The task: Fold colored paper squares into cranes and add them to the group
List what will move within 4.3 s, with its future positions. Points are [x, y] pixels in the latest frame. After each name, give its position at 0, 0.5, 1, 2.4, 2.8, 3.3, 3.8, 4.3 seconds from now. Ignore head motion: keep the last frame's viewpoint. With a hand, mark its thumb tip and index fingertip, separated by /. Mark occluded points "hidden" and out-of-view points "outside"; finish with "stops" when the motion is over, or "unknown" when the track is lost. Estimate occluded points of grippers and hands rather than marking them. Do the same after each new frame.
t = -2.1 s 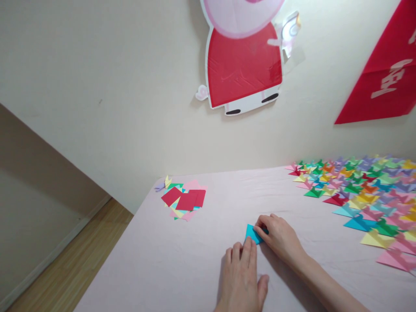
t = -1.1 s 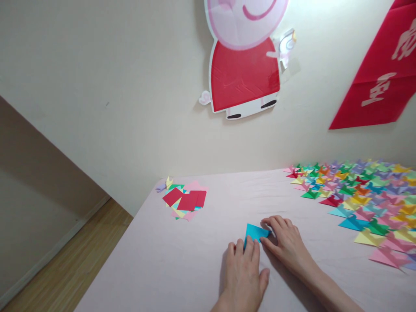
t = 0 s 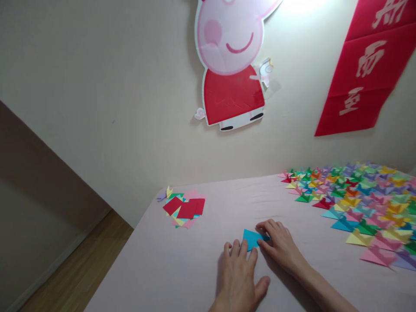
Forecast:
left hand: [271, 278]/[256, 249] [253, 290]/[240, 261] [252, 277]/[238, 233] [246, 262]/[252, 243] [242, 259]/[251, 240] [246, 260]/[254, 243] [252, 265]/[258, 250] [250, 263]/[251, 253]
right hand: [263, 239]/[258, 233] [262, 238]/[256, 233] [265, 247]/[256, 246] [258, 241]/[259, 244] [259, 238]/[259, 241] [257, 236]/[257, 241] stops

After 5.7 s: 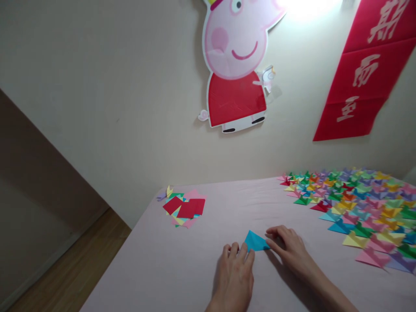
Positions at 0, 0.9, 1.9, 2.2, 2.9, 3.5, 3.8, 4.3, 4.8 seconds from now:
left hand: [252, 269]/[254, 252] [237, 271]/[239, 237] [242, 259]/[246, 232] [257, 278]/[255, 245] [264, 288]/[256, 249] [268, 289]/[257, 248] [269, 289]/[257, 249] stops
right hand: [270, 240]/[267, 236] [267, 252]/[256, 240] [258, 238]/[262, 246] [257, 237]/[261, 242] [256, 236]/[258, 240] [256, 236]/[255, 238] [256, 235]/[255, 238] [256, 239]/[254, 240] [263, 248]/[253, 238]

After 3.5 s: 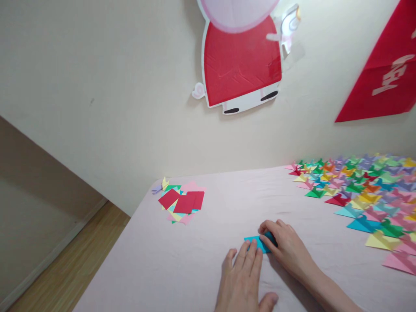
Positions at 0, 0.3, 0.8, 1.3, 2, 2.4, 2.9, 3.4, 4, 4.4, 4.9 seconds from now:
blue origami paper: [259, 244] [259, 243] [260, 243] [261, 244] [261, 244] [261, 245] [260, 248] [264, 263] [264, 246] [260, 243] [258, 239]
left hand: [277, 297]/[263, 249] [278, 298]/[263, 250] [281, 298]/[265, 254] [281, 301]/[264, 254] [285, 306]/[268, 256] [273, 299]/[256, 261] [248, 254]/[242, 227] [250, 258]/[267, 245] [249, 260]/[258, 261] [248, 251]/[252, 246] [280, 292]/[263, 249]
right hand: [262, 234]/[261, 236] [262, 234]/[260, 236] [262, 238]/[259, 239] [269, 248]/[259, 237] [269, 243]/[265, 234] [271, 246]/[263, 235] [276, 253]/[271, 244] [271, 267]/[261, 257] [286, 253]/[270, 254] [268, 241]/[271, 248] [261, 231]/[262, 236]

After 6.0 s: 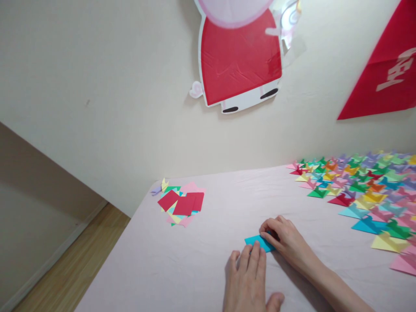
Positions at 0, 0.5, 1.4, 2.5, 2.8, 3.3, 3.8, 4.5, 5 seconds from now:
blue origami paper: [259, 244] [258, 244] [260, 244] [262, 246] [261, 247] [264, 249] [252, 227] [249, 223] [249, 226]
left hand: [281, 294]/[264, 251] [286, 296]/[266, 252] [270, 292]/[251, 256] [255, 255]/[252, 237] [255, 257]/[256, 245] [258, 260]/[261, 252] [245, 222]/[240, 224] [250, 228]/[232, 207] [254, 232]/[238, 207]
right hand: [261, 231]/[262, 237] [262, 234]/[262, 237] [284, 251]/[262, 230] [270, 254]/[257, 231] [271, 256]/[256, 235] [266, 253]/[264, 251] [266, 227]/[266, 235] [262, 230]/[257, 222] [259, 231]/[255, 227]

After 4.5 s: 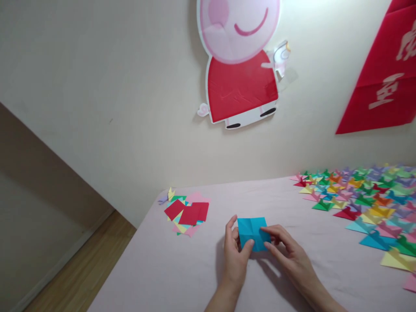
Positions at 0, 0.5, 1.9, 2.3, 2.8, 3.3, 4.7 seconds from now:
blue origami paper: [253, 234] [253, 237] [257, 248] [253, 244] [253, 246] [257, 232] [261, 250]
left hand: [254, 239]/[236, 217] [258, 243]/[242, 218] [258, 244]/[257, 243] [254, 240]/[251, 240] [253, 239]/[251, 242] [258, 242]/[258, 247] [255, 241]/[256, 246]
right hand: [266, 242]/[261, 233] [263, 242]/[259, 239] [267, 239]/[264, 239] [262, 245]/[264, 249] [262, 243]/[261, 241] [265, 243]/[266, 249] [261, 243]/[263, 248]

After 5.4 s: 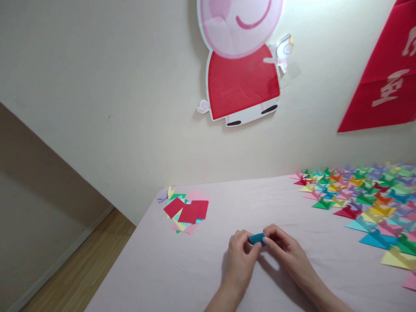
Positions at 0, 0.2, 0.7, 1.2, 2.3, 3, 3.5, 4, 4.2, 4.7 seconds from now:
blue origami paper: [257, 239] [262, 243] [260, 254] [261, 254] [257, 252] [259, 253] [259, 252] [258, 252] [260, 252] [261, 258]
left hand: [260, 243]/[258, 248] [263, 247]/[260, 255] [257, 275]/[265, 264] [259, 283]/[262, 256] [261, 280]/[261, 266] [264, 280]/[263, 261] [263, 276]/[262, 260] [259, 270]/[261, 262] [257, 272]/[259, 263] [271, 289]/[267, 263]
right hand: [263, 237]/[264, 242] [263, 236]/[264, 243] [258, 243]/[259, 247] [271, 252]/[265, 252] [261, 249]/[264, 256] [263, 249]/[263, 251] [267, 251]/[262, 246] [267, 252]/[260, 247] [271, 250]/[261, 246] [280, 256]/[273, 257]

